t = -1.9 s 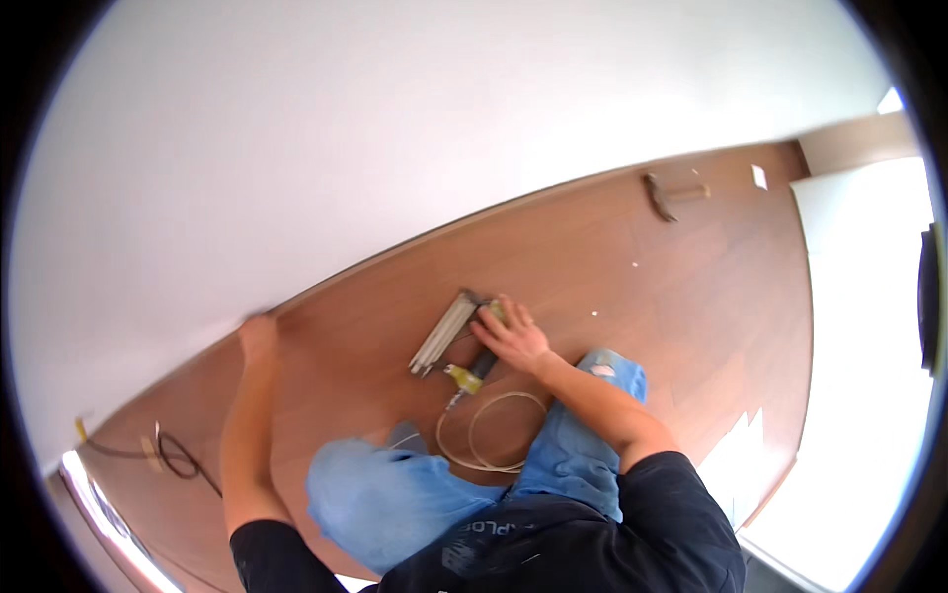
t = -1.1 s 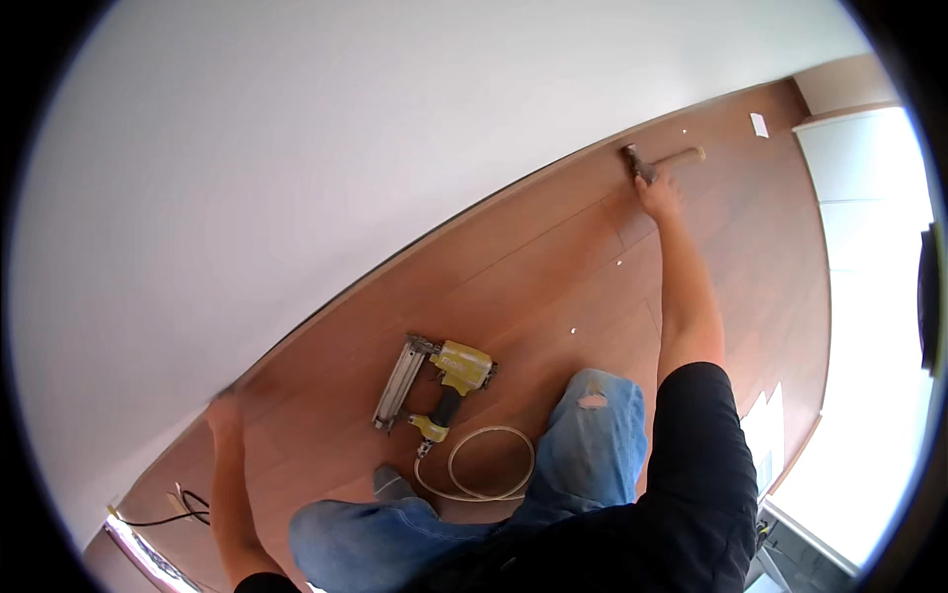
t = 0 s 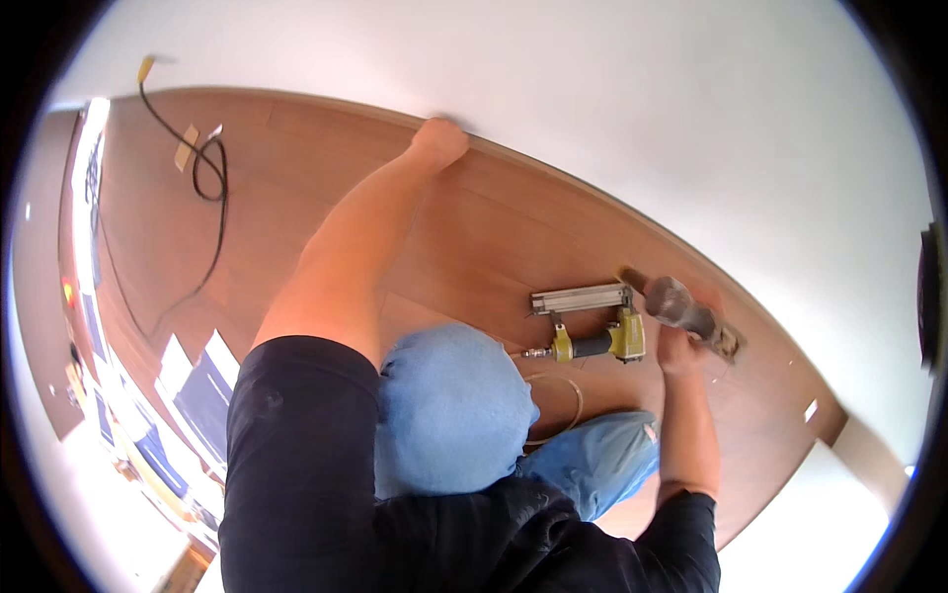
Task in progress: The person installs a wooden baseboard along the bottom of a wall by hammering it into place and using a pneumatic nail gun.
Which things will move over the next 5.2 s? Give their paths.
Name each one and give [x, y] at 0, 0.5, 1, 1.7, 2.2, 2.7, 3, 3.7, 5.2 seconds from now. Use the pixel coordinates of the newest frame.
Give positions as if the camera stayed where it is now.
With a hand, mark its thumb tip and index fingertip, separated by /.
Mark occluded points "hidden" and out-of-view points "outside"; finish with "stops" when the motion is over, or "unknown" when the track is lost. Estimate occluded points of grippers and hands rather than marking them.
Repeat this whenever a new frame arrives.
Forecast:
claw hammer with wooden handle: [675, 305] [483, 138] [465, 141] [683, 330] [680, 350] [679, 365] stops
yellow pneumatic nail gun with hose: [592, 325] [592, 325] [592, 325] [592, 325] [592, 325] [590, 334] [586, 334] [449, 206] [445, 201]
left hand: [450, 147]/[447, 148] [476, 166]/[475, 162] [474, 168]/[476, 163] [459, 157]/[456, 160] [442, 159]/[444, 159] [440, 158]/[442, 159] [443, 161]/[446, 163] [435, 166]/[432, 158] [435, 153]/[434, 147]
right hand: [663, 304]/[678, 290] [498, 135]/[518, 124] [484, 140]/[498, 134] [671, 325]/[693, 315] [677, 341]/[696, 339] [616, 353]/[617, 321] [599, 356]/[605, 313] [463, 232]/[483, 206] [455, 229]/[474, 199]

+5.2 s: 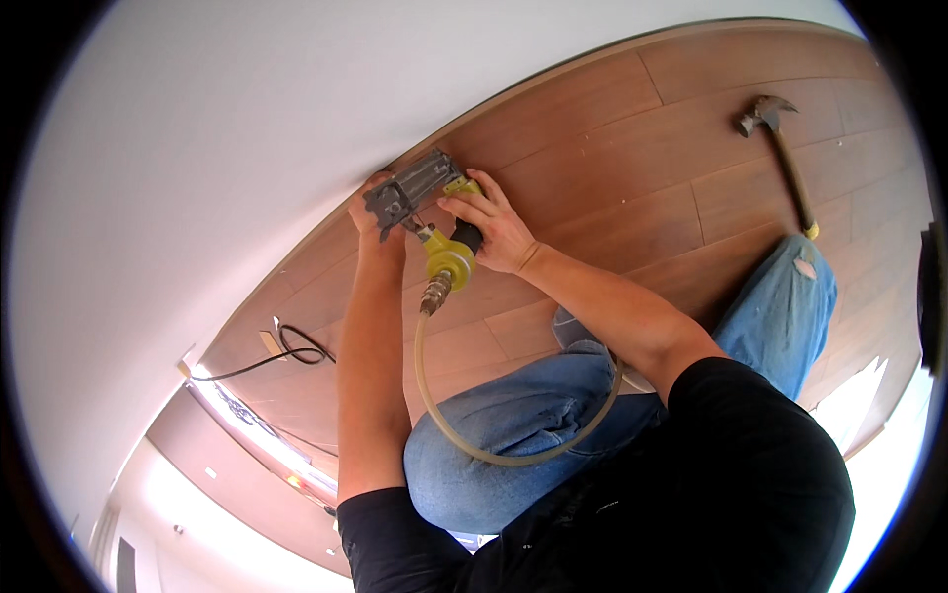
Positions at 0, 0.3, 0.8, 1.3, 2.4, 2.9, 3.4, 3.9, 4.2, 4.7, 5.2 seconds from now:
yellow pneumatic nail gun with hose: [436, 216] [436, 212] [559, 236] [748, 255] [770, 225] [686, 296] [685, 274] [692, 194] [587, 185] [509, 179] [508, 178]
silver strip of nails: hidden hidden hidden hidden hidden hidden [594, 281] [383, 270] [378, 292] stops
left hand: [398, 183]/[394, 179] [396, 181]/[394, 178] [397, 181]/[397, 181] [434, 186]/[415, 174] [624, 284]/[626, 244] [585, 162]/[685, 152] [606, 190]/[669, 176] [411, 260]/[397, 253] [449, 205]/[449, 194] [449, 155]/[467, 141] [448, 154]/[465, 143]
right hand: [462, 233]/[441, 203] [463, 231]/[443, 201] [559, 268]/[549, 227] [751, 274]/[738, 242] [859, 241]/[811, 194] [749, 327]/[716, 266] [727, 283]/[711, 233] [752, 238]/[716, 198] [577, 236]/[552, 201] [497, 224]/[473, 187] [491, 223]/[473, 196]

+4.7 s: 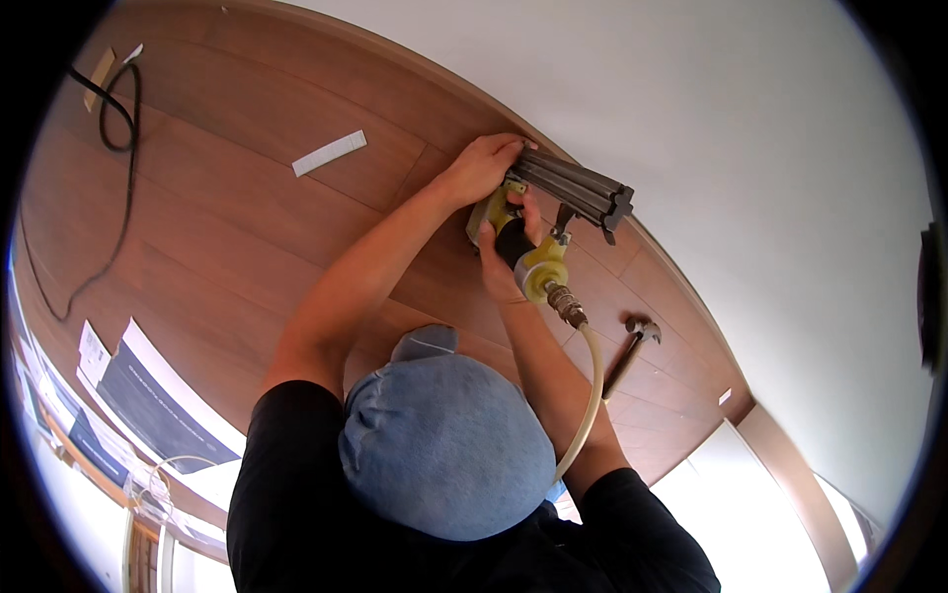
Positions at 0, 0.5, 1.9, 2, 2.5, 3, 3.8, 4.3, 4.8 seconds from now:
yellow pneumatic nail gun with hose: [545, 219] [542, 217] [554, 238] [564, 276] [588, 350] [589, 351] [637, 423] [666, 383] [661, 350]
silver strip of nails: [329, 153] [329, 153] [329, 153] [329, 153] [323, 101] [565, 70] [693, 481] [707, 359] [693, 356]
left hand: [517, 143]/[528, 149] [515, 140]/[520, 145] [499, 159]/[504, 162] [450, 168]/[452, 161] [304, 115]/[298, 114] [525, 52]/[517, 55] [675, 443]/[675, 439] [689, 339]/[686, 333] [677, 343]/[673, 336]
right hand: [484, 227]/[523, 193] [477, 219]/[506, 193] [490, 251]/[521, 217] [505, 294]/[541, 256] [555, 359]/[580, 333] [568, 362]/[596, 350] [623, 437]/[648, 427] [652, 410]/[663, 398] [661, 376]/[666, 370]

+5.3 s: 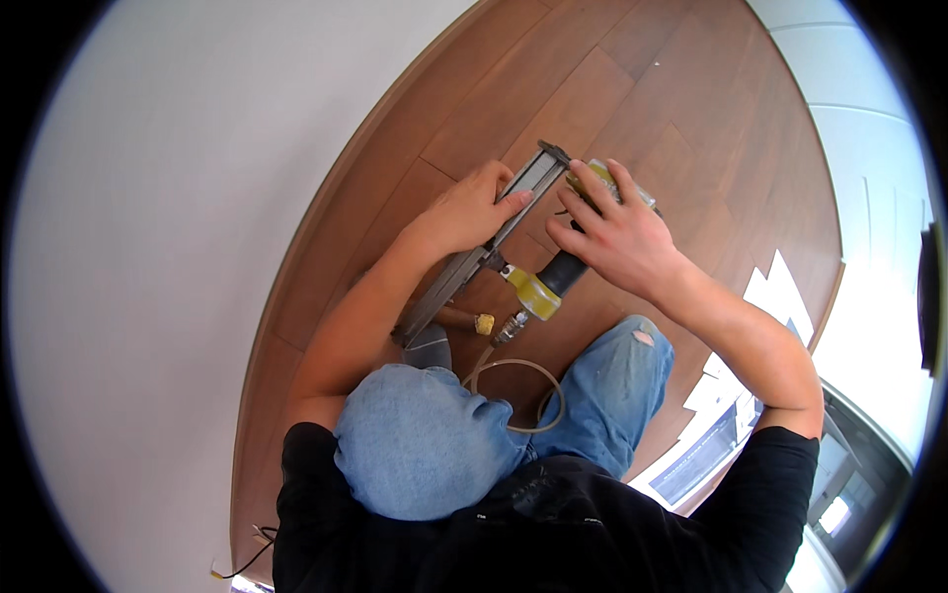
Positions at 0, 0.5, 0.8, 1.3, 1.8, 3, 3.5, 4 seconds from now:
yellow pneumatic nail gun with hose: [530, 237] [562, 235] [523, 251] [555, 229] [560, 230] [632, 187] [624, 185] [430, 215]
silver strip of nails: [530, 182] [569, 184] hidden hidden hidden hidden hidden hidden
left hand: [523, 187]/[507, 184] [408, 256]/[430, 265] [403, 208]/[437, 198] [391, 191]/[389, 178] [376, 163]/[372, 153] [361, 219]/[337, 194] [352, 216]/[330, 190] [339, 231]/[335, 217]
right hand: [580, 235]/[573, 221] [620, 241]/[600, 226] [586, 255]/[565, 242] [593, 237]/[581, 229] [599, 231]/[580, 214] [614, 209]/[613, 177] [604, 209]/[605, 178] [421, 236]/[412, 216]

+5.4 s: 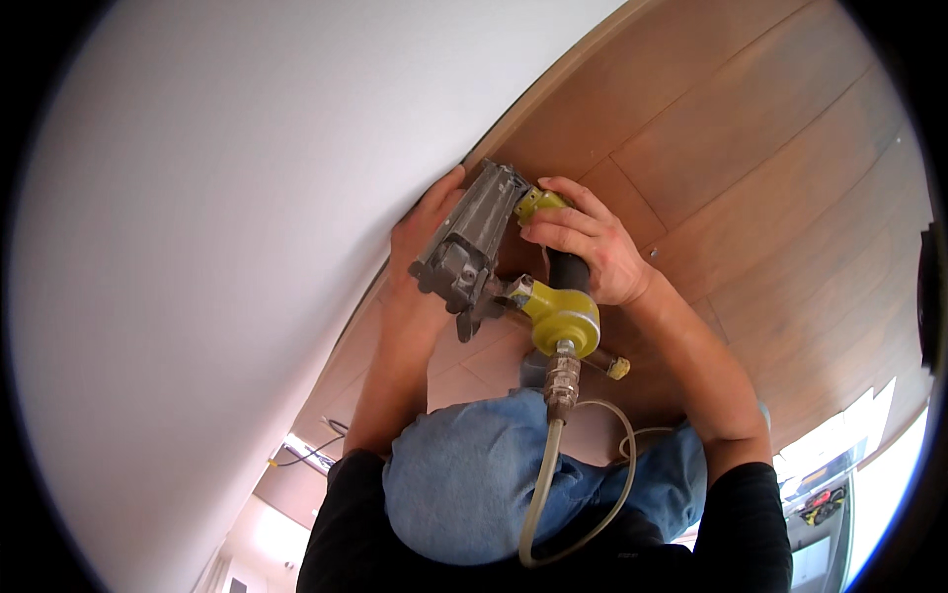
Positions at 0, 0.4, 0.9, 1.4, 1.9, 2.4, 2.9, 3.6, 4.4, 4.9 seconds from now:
claw hammer with wooden handle: [592, 356] [592, 356] [592, 356] [592, 356] [592, 356] [592, 356] [592, 356] [592, 356] [550, 350] [617, 348]
yellow pneumatic nail gun with hose: [511, 255] [507, 253] [514, 251] [692, 294] [752, 294] [747, 295] [731, 296] [727, 288] [761, 283] [767, 291]
left hand: [489, 238]/[470, 174] [481, 234]/[473, 173] [487, 235]/[479, 182] [476, 225]/[478, 198] [548, 206]/[546, 172] [483, 253]/[471, 230] [543, 163]/[535, 137] [535, 232]/[533, 207] [513, 283]/[517, 267] [601, 305]/[630, 286]
right hand: [548, 264]/[526, 228] [545, 266]/[523, 226] [550, 265]/[527, 223] [685, 291]/[687, 264] [724, 303]/[738, 263] [717, 309]/[732, 268] [712, 304]/[728, 268] [714, 302]/[729, 268] [789, 314]/[783, 277] [575, 296]/[586, 269]

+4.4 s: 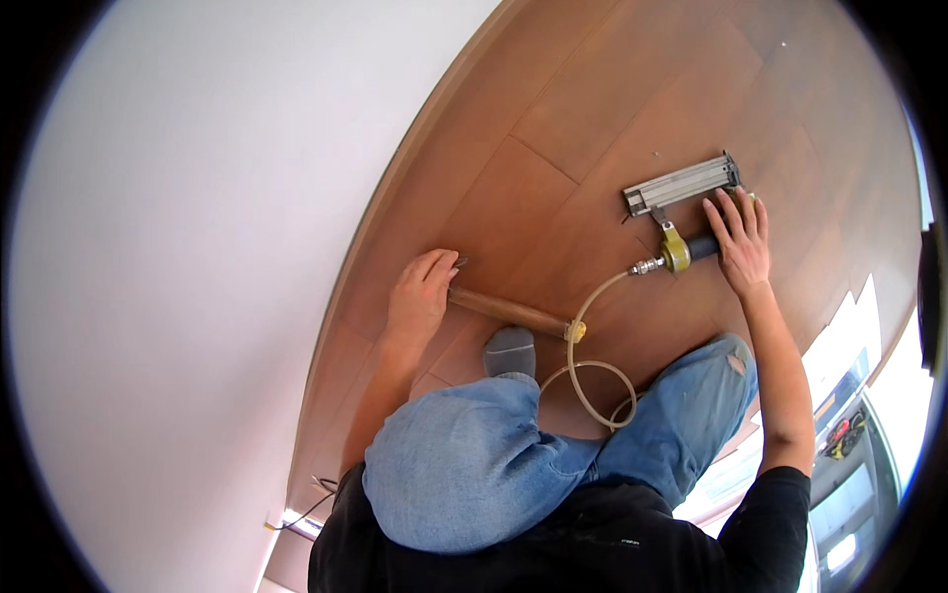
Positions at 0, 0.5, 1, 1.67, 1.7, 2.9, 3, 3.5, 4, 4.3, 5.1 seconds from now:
claw hammer with wooden handle: [496, 307] [544, 261] [491, 155] [491, 149] [490, 150] [498, 158] [492, 149] [499, 159] [494, 152] [499, 151] [492, 147]
left hand: [454, 271]/[454, 256] [526, 240]/[544, 210] [449, 202]/[429, 190] [446, 202]/[427, 191] [446, 202]/[427, 191] [431, 208]/[428, 190] [428, 210]/[424, 191] [433, 206]/[430, 188] [433, 201]/[429, 187] [437, 204]/[424, 192] [436, 208]/[433, 189]
right hand: [728, 231]/[708, 198] [507, 253]/[514, 232] [496, 121]/[485, 131] [492, 122]/[482, 128] [492, 122]/[483, 128] [489, 134]/[482, 133] [485, 125]/[479, 122] [492, 133]/[486, 133] [489, 126]/[482, 126] [490, 125]/[485, 124] [496, 121]/[486, 122]

